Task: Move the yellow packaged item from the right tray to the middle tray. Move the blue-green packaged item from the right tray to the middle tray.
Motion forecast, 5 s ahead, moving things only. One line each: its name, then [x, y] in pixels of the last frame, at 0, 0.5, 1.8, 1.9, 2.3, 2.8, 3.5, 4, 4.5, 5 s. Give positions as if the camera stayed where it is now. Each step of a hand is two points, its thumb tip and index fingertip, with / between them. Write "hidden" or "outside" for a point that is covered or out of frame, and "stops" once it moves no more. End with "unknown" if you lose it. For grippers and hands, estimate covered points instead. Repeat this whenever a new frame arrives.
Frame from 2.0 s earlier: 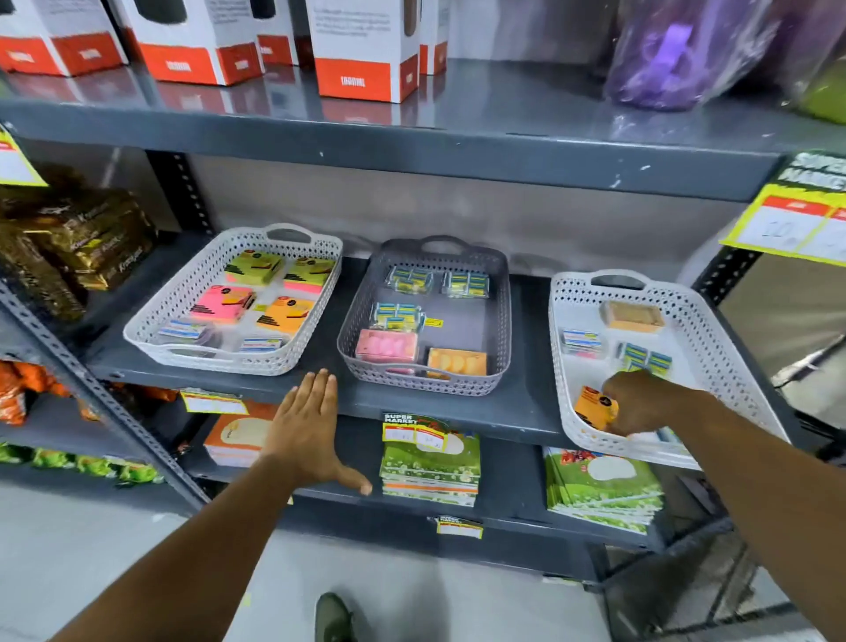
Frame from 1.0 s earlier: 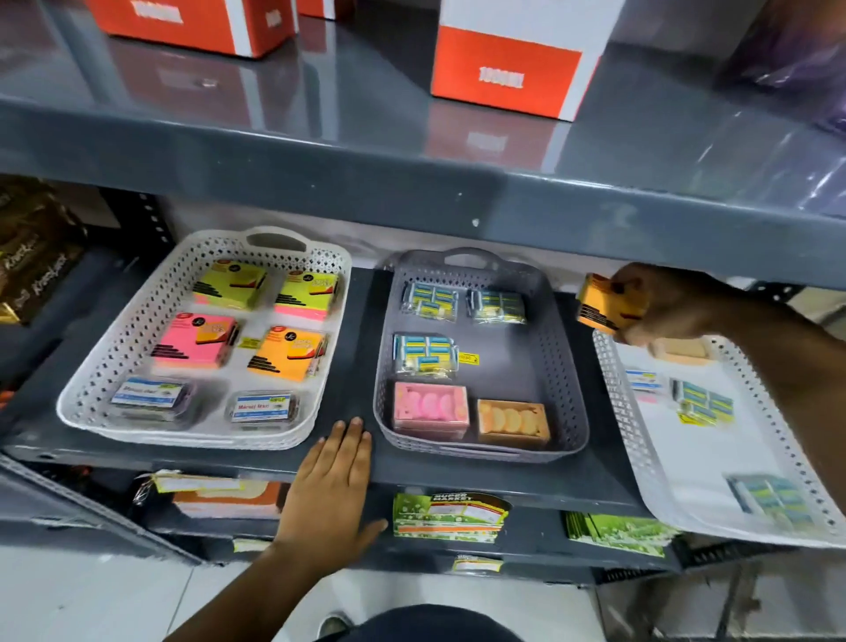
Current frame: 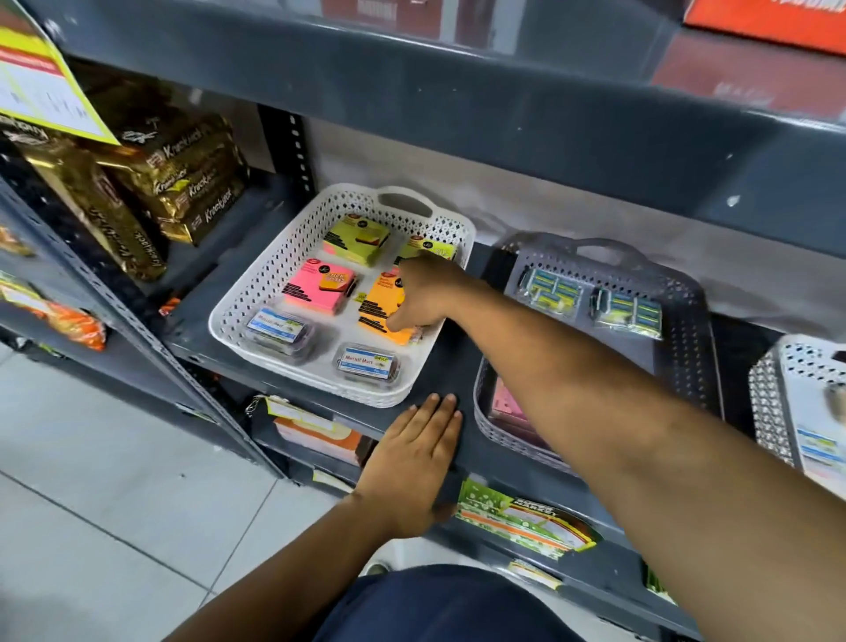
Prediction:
orange-yellow sticky note pack: [386, 299] [386, 312] [398, 315] stops
blue-green wrapped pack: hidden hidden outside outside outside [630, 362] [623, 381] stops
left hand: [460, 498]/[458, 404] [458, 496]/[456, 406] [459, 498]/[449, 414] [461, 497]/[450, 414] [465, 497]/[449, 414] [471, 485]/[454, 405] stops
right hand: [387, 331]/[409, 304] [380, 327]/[400, 294] outside outside outside [633, 399]/[637, 355] [636, 371]/[639, 334] outside outside outside

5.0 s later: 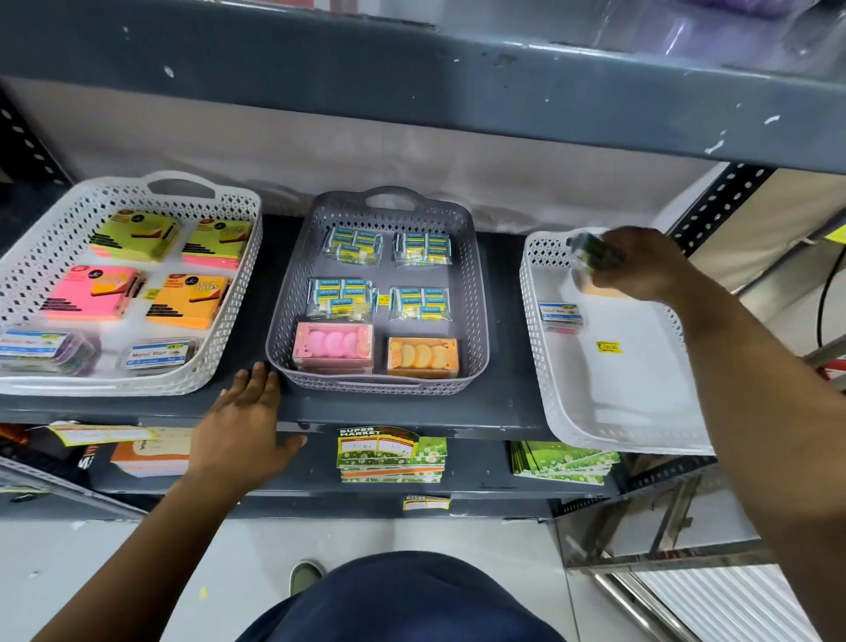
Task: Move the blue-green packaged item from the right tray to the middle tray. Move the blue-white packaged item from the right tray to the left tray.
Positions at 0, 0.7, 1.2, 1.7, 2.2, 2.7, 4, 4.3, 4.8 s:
blue-green wrapped pack: [598, 252] [408, 298] [409, 300] [414, 294] stops
clear box with blue-white label: [560, 316] [560, 316] [560, 316] [560, 316] [560, 316] [560, 316] [279, 212] [149, 290] [149, 332]
left hand: [305, 435]/[274, 367] [306, 430]/[274, 361] [306, 431]/[274, 363] [308, 430]/[273, 362] [305, 432]/[274, 366] [303, 440]/[272, 371] [297, 450]/[269, 371] stops
right hand: [582, 284]/[599, 270] [420, 318]/[409, 267] [430, 327]/[421, 288] [435, 321]/[426, 286] [477, 250]/[496, 205] [574, 345]/[576, 294] [288, 243]/[291, 213] [162, 321]/[156, 278] [160, 317]/[165, 325]

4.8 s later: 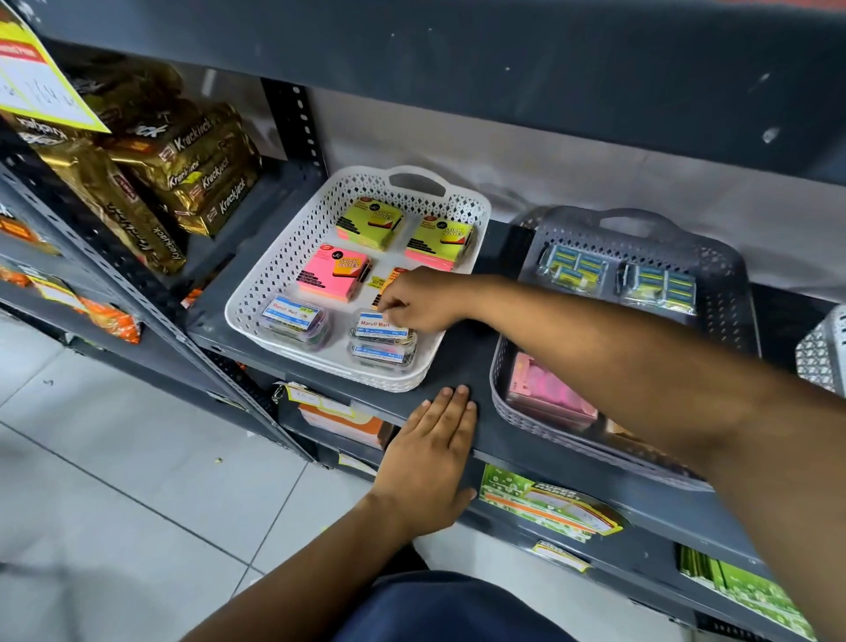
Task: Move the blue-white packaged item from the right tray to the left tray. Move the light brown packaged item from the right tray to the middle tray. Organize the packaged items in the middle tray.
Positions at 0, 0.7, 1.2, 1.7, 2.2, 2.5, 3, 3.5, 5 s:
light brown box: outside outside outside outside outside [714, 367] [651, 415] [645, 415] [663, 423]
left hand: [478, 483]/[472, 395] [478, 480]/[470, 394] [467, 484]/[459, 413] [472, 469]/[471, 393] [478, 455]/[478, 390] [479, 455]/[477, 392] [482, 463]/[476, 391] [483, 463]/[477, 391] [475, 459]/[482, 383]
right hand: [391, 314]/[388, 319] [426, 276]/[415, 268] outside outside outside [729, 419]/[706, 349] [654, 451]/[642, 400] [656, 458]/[660, 418] [659, 283]/[636, 251]

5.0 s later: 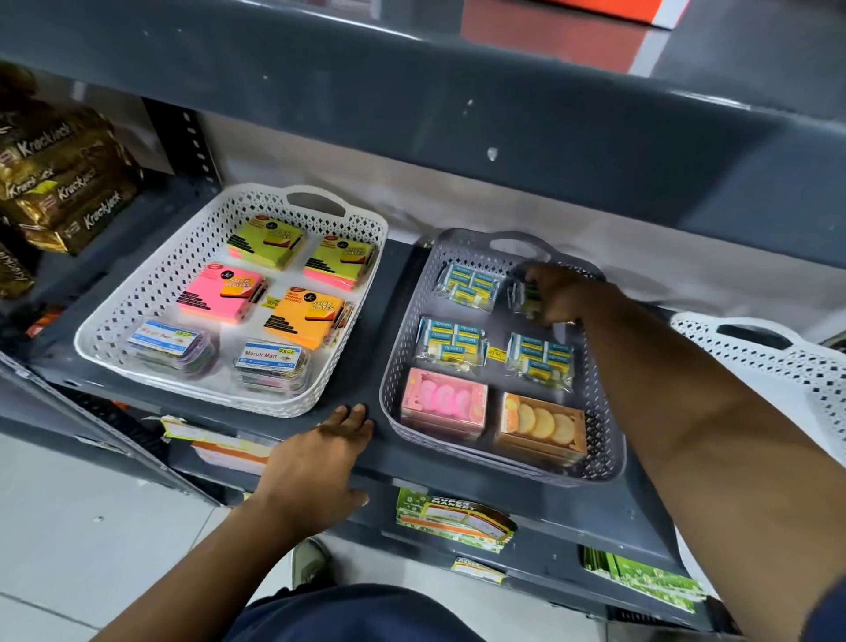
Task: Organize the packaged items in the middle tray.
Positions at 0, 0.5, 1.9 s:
right hand: [541, 298]/[522, 270] [504, 306]/[498, 256] [462, 422]/[441, 385]

